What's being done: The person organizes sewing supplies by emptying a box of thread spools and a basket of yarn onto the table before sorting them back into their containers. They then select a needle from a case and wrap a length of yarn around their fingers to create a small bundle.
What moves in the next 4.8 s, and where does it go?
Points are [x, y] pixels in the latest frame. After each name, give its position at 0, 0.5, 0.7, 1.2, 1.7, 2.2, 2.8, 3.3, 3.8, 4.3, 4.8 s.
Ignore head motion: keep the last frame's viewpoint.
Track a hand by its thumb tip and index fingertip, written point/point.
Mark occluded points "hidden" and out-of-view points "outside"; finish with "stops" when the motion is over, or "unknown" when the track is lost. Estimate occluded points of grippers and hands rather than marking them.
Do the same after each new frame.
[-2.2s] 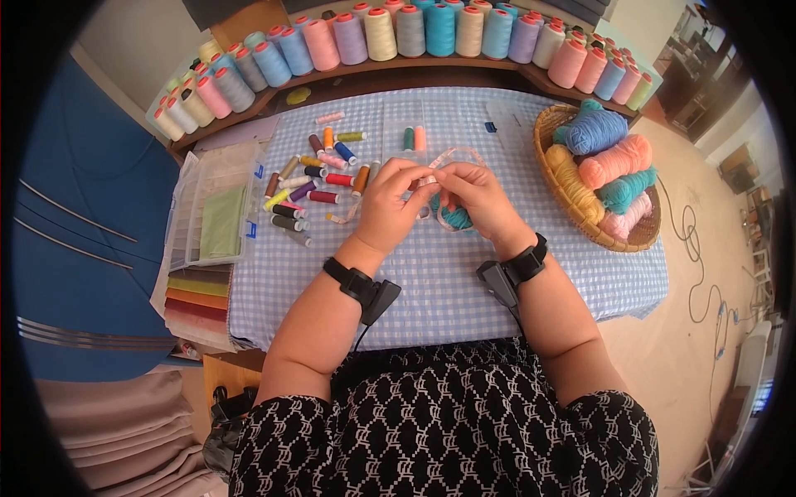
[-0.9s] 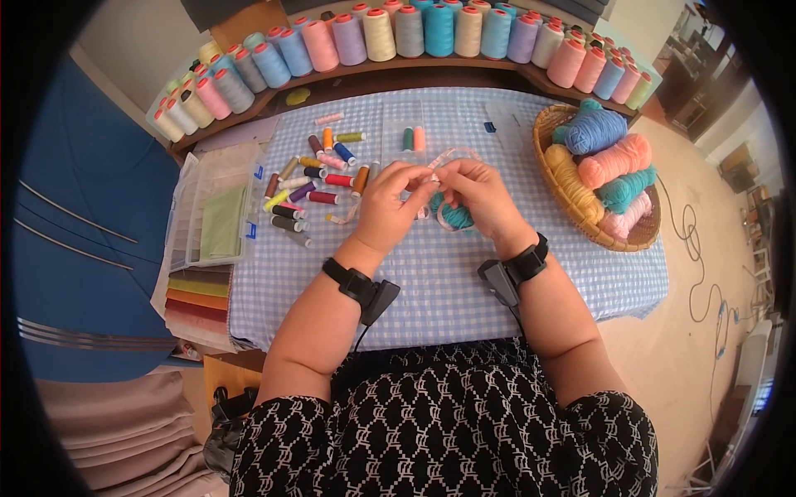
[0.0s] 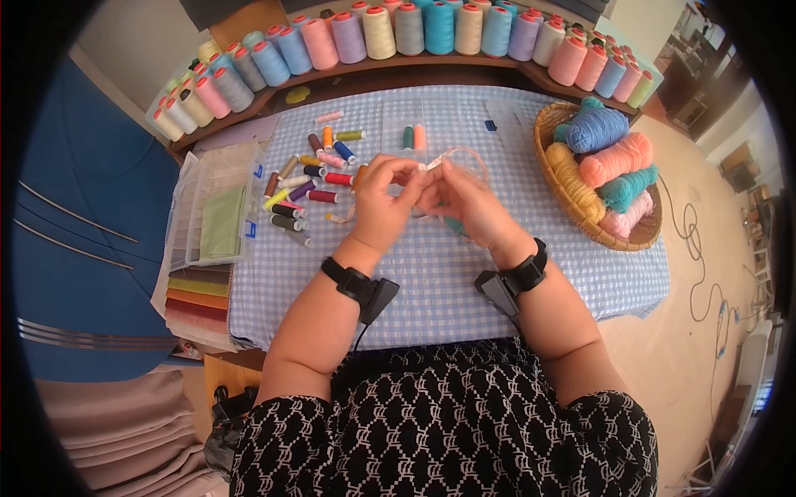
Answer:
pink measuring tape: [430, 165] [429, 169] [432, 168] [427, 175] [429, 176] [428, 181] [429, 178] [429, 179] [433, 177] [426, 180] [424, 182]
small teal yarn bundle: [454, 225] [454, 225] [454, 225] [479, 199] [501, 177] stops
left hand: [419, 172]/[415, 167] [427, 181]/[425, 170] [427, 185]/[427, 175] [403, 159]/[400, 154] [428, 183]/[426, 177] stops
right hand: [445, 160]/[423, 186] [434, 173]/[433, 179] [432, 173]/[432, 176] [424, 183]/[430, 208] [444, 164]/[441, 182] [436, 175]/[430, 185] [440, 172]/[428, 183] [437, 174]/[431, 185] [440, 170]/[434, 181] [436, 173]/[432, 181] [434, 178]/[428, 189]

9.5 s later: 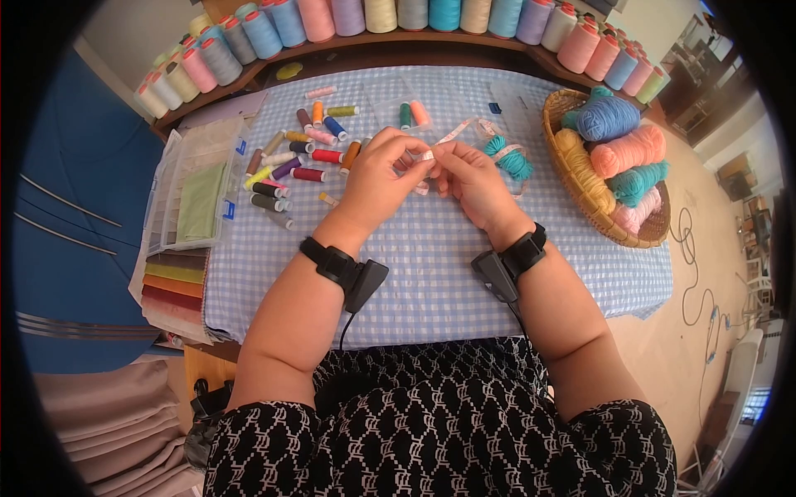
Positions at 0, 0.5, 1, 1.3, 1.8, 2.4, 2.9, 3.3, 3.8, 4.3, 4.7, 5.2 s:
pink measuring tape: [428, 155] [430, 151] [433, 149] [448, 140] [457, 138] [427, 156] stops
small clear plastic box with two thread spools: [413, 113] [413, 113] [413, 113] [413, 113] [411, 97] stops
right hand: [437, 149]/[432, 159] [431, 154]/[427, 165] [432, 158]/[424, 168] [473, 138]/[462, 142] [476, 137]/[463, 141] [441, 150]/[424, 158] [437, 148]/[433, 160] stops

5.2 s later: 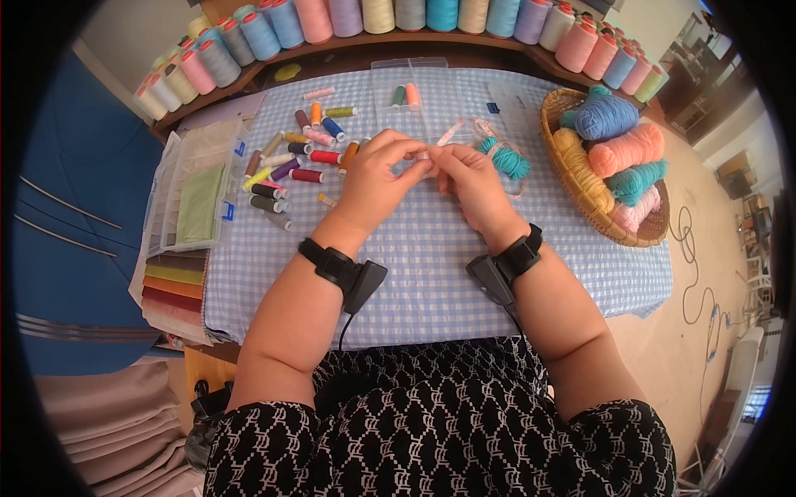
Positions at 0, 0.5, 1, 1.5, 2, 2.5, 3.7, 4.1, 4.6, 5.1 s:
pink measuring tape: [424, 155] [425, 154] [424, 155] [425, 156] [425, 155] [428, 153] [419, 134] [396, 100] [397, 116] [445, 138]
left hand: [425, 163]/[425, 149] [426, 162]/[424, 151] [424, 163]/[422, 152] [425, 166]/[425, 153] [425, 163]/[425, 150] [425, 162]/[424, 150] [381, 124]/[385, 119] [291, 24]/[300, 21] [295, 34]/[282, 14] [447, 148]/[447, 119]
right hand: [433, 150]/[428, 164] [437, 149]/[431, 162] [429, 153]/[426, 163] [432, 153]/[425, 167] [430, 152]/[428, 161] [436, 147]/[430, 159] [465, 132]/[456, 140] [450, 140]/[443, 149] [463, 138]/[460, 140] [453, 138]/[444, 147]

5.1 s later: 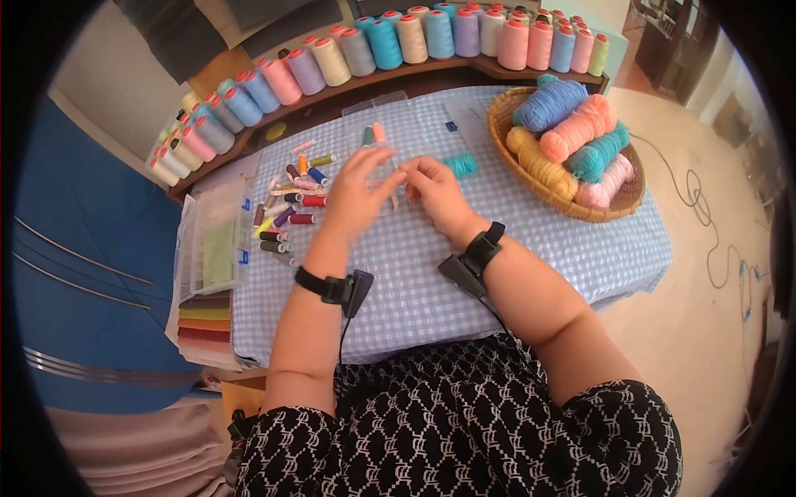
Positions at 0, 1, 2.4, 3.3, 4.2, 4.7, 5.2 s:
left hand: [395, 176]/[391, 152] [391, 181]/[388, 175] stops

